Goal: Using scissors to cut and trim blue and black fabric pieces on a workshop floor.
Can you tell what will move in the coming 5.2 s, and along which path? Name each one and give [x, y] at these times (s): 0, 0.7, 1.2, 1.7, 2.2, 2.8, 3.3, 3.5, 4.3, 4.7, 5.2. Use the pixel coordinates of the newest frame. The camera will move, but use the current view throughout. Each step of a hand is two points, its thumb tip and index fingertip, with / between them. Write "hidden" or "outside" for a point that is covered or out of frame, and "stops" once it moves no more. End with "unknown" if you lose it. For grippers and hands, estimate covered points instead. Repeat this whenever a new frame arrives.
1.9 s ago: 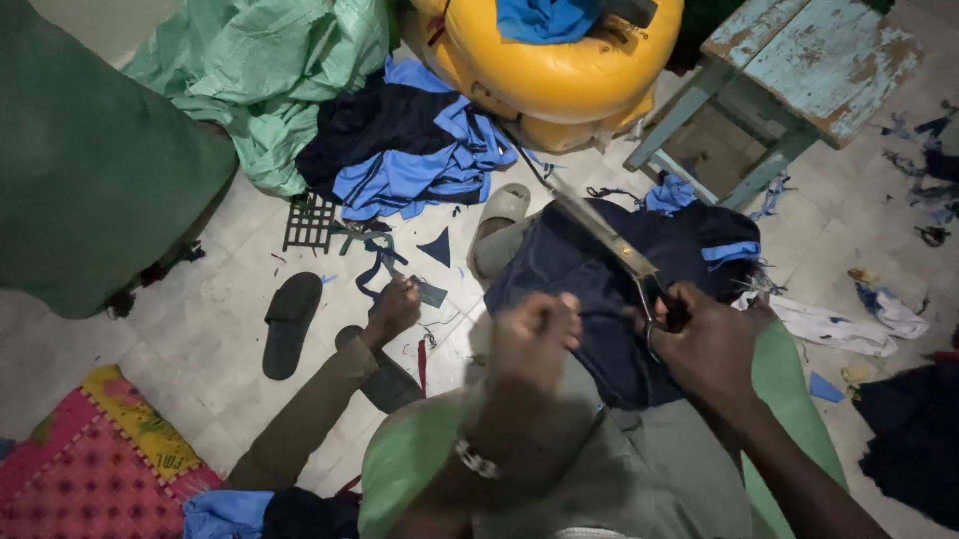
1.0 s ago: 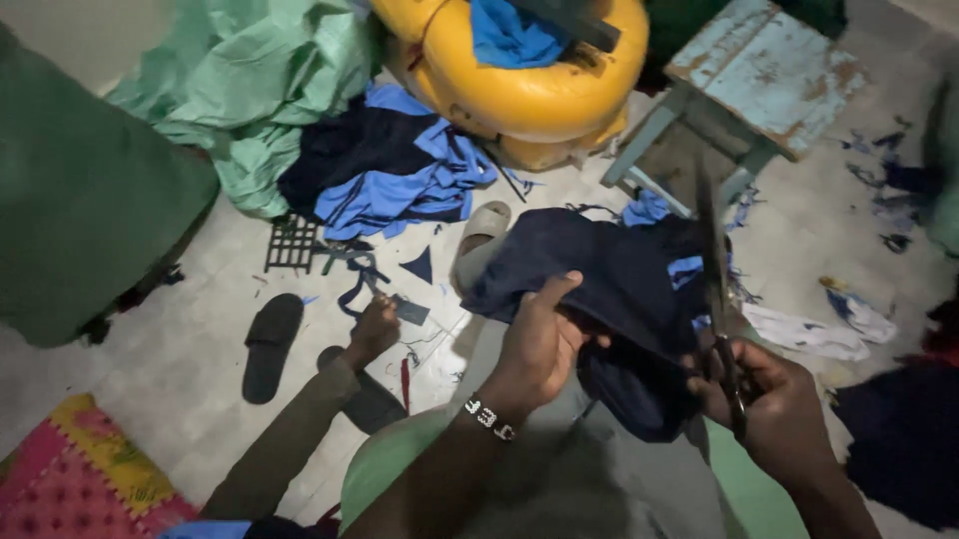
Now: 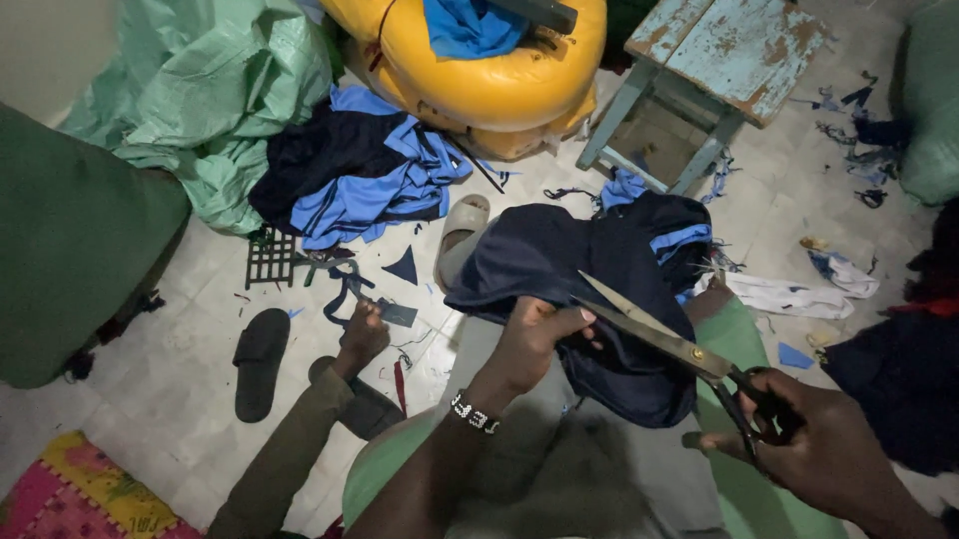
large metal tailor's scissors: [695, 355] [673, 345] [671, 343] [684, 352] [689, 347] [691, 343] [685, 348] [706, 333] [436, 223] [592, 122] [904, 163]
navy garment with light blue panels: [599, 292] [591, 283] [589, 281] [592, 280] [591, 283] [591, 280] [592, 279] [591, 282] [599, 284] [598, 279] [655, 243]
left hand: [593, 312]/[588, 332] [588, 316]/[579, 354] [590, 318]/[579, 356] [585, 314]/[581, 346] [587, 312]/[580, 349] [581, 316]/[582, 350] [581, 314]/[572, 341] [580, 310]/[572, 340] [590, 358]/[572, 381] [590, 313]/[548, 298] [513, 264]/[508, 260]
right hand: [711, 437]/[746, 414] [681, 437]/[757, 420] [677, 428]/[735, 416] [681, 439]/[755, 425] [692, 438]/[763, 427] [728, 414]/[758, 407] [700, 426]/[748, 421] [694, 417]/[759, 418] [484, 277]/[489, 258] [570, 196]/[603, 192] [844, 206]/[859, 215]

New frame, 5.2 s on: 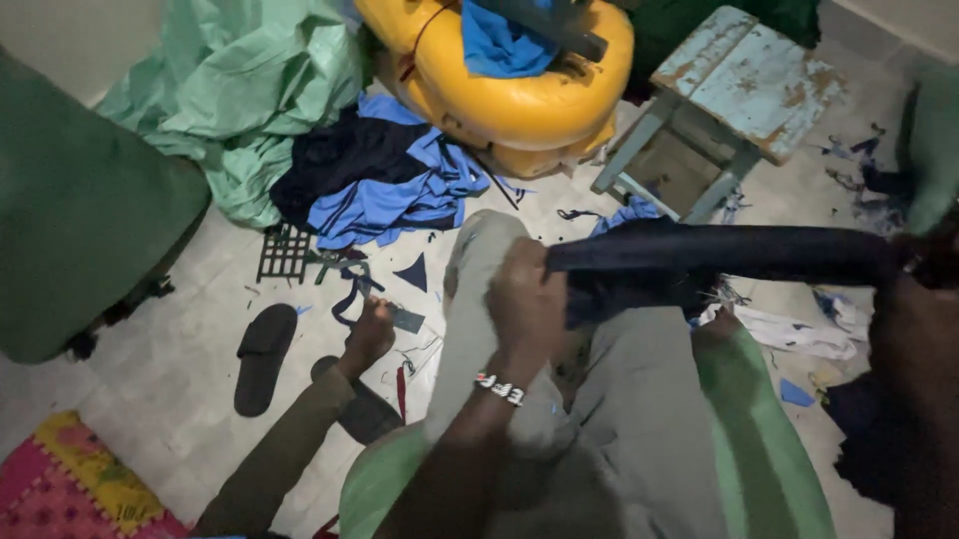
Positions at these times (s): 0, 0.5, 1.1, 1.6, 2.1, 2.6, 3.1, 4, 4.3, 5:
large metal tailor's scissors: [937, 202] [926, 280] [899, 279] [884, 227] [746, 229] [748, 235] [748, 242] [748, 253] [750, 241] [761, 224]
navy garment with light blue panels: [689, 262] [687, 288] [671, 290] [670, 302] [693, 294] [687, 329] [796, 299] [681, 266] stops
left hand: [549, 272]/[546, 267] [520, 266]/[529, 265] [501, 267]/[525, 236] [526, 269]/[541, 265] [781, 435]/[755, 453] [614, 278]/[599, 242] [638, 222]/[648, 210] [636, 308]/[651, 297] [624, 263]/[628, 267] [557, 253]/[578, 236]
right hand: [877, 240]/[889, 250] [860, 313]/[897, 313] [838, 324]/[847, 305] [811, 283]/[812, 272] [703, 308]/[736, 295] [702, 304]/[722, 301] [866, 314]/[879, 306] [718, 315]/[763, 322] [752, 283]/[770, 297] [738, 278]/[770, 291]

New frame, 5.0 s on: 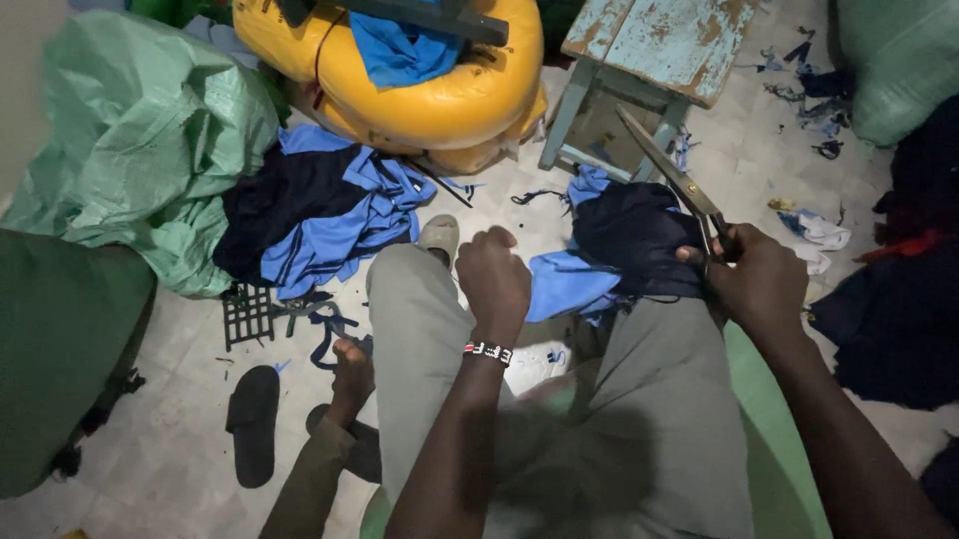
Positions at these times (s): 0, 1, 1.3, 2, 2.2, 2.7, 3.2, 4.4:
large metal tailor's scissors: [691, 190] [656, 198] [694, 277] [692, 282] [684, 279] [685, 276] [631, 203] [654, 194]
navy garment with light blue panels: [626, 250] [612, 245] [615, 253] [609, 246] [608, 246] [609, 246] [603, 252] [601, 250]
left hand: [498, 267]/[514, 245] [590, 249]/[593, 246] [580, 242]/[584, 246] [582, 244]/[586, 248] [582, 244]/[582, 251] [579, 247]/[584, 253] [541, 309]/[519, 320] [558, 229]/[554, 189]
right hand: [680, 250]/[716, 254] [633, 257]/[673, 262] [713, 343]/[750, 332] [715, 345]/[765, 336] [708, 340]/[759, 318] [722, 331]/[763, 331] [648, 266]/[666, 249] [670, 263]/[677, 254]

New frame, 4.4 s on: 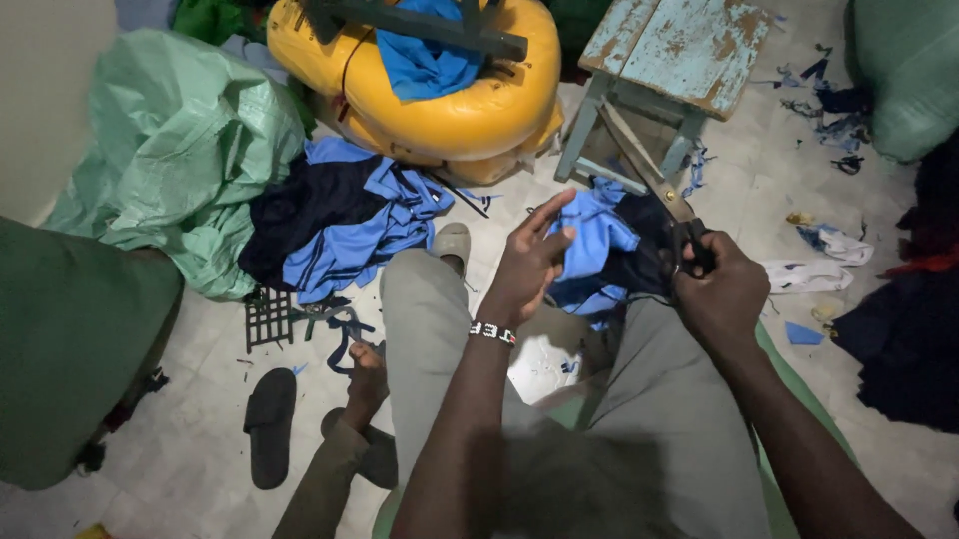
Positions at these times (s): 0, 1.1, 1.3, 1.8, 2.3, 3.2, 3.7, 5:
large metal tailor's scissors: [670, 198] [609, 207] [607, 206] [603, 204] [602, 203] [581, 214] [622, 301] [608, 300]
navy garment with light blue panels: [617, 252] [578, 268] [578, 270] [577, 269] [579, 273] [566, 284] [573, 290] [580, 281]
left hand: [575, 229]/[571, 191] [517, 296]/[504, 240] [519, 304]/[505, 249] [520, 301]/[504, 249] [515, 311]/[502, 264] [495, 299]/[503, 298] [477, 303]/[482, 302] [503, 304]/[492, 278]
right hand: [686, 266]/[693, 257] [635, 274]/[640, 258] [636, 266]/[637, 258] [634, 264]/[638, 257] [634, 255]/[641, 256] [623, 274]/[627, 260] [708, 357]/[697, 333] [666, 354]/[686, 343]

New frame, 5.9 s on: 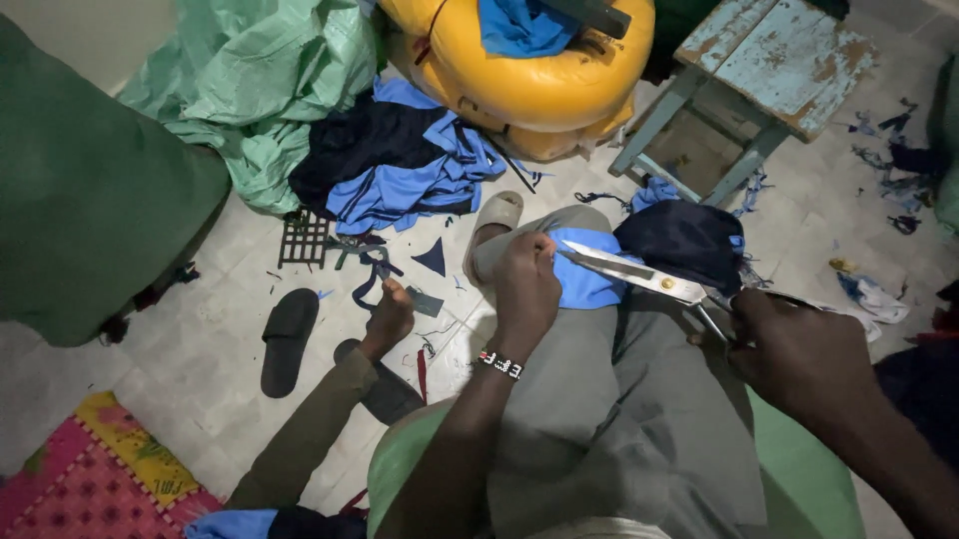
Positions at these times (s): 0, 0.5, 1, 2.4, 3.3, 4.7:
right hand: [742, 346]/[748, 327] [733, 343]/[748, 343] [747, 356]/[758, 350] [758, 363]/[760, 353] [746, 355]/[738, 332] [732, 354]/[739, 340]

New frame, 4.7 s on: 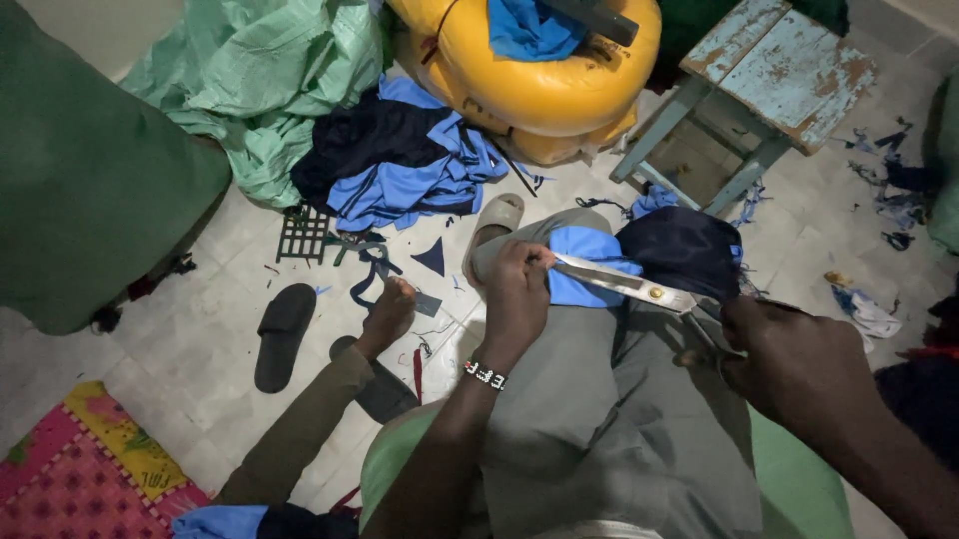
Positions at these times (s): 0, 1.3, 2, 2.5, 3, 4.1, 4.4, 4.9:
large metal tailor's scissors: [656, 293] [633, 219] [722, 191] [699, 195] [703, 196] [620, 200] stops
navy garment with light blue panels: [649, 256] [670, 242] [679, 244] stops
left hand: [543, 258]/[551, 260] [611, 269]/[613, 268] [619, 242]/[653, 223] [651, 250]/[660, 246] [565, 216]/[554, 214] [593, 275]/[584, 269] [581, 267]/[580, 265] [580, 258]/[592, 238]
right hand: [732, 360]/[740, 346] [641, 307]/[643, 286] [663, 251]/[687, 264] [649, 249]/[672, 258] [658, 250]/[678, 260] [620, 275]/[630, 277] [623, 274]/[632, 277] [628, 268]/[630, 274]

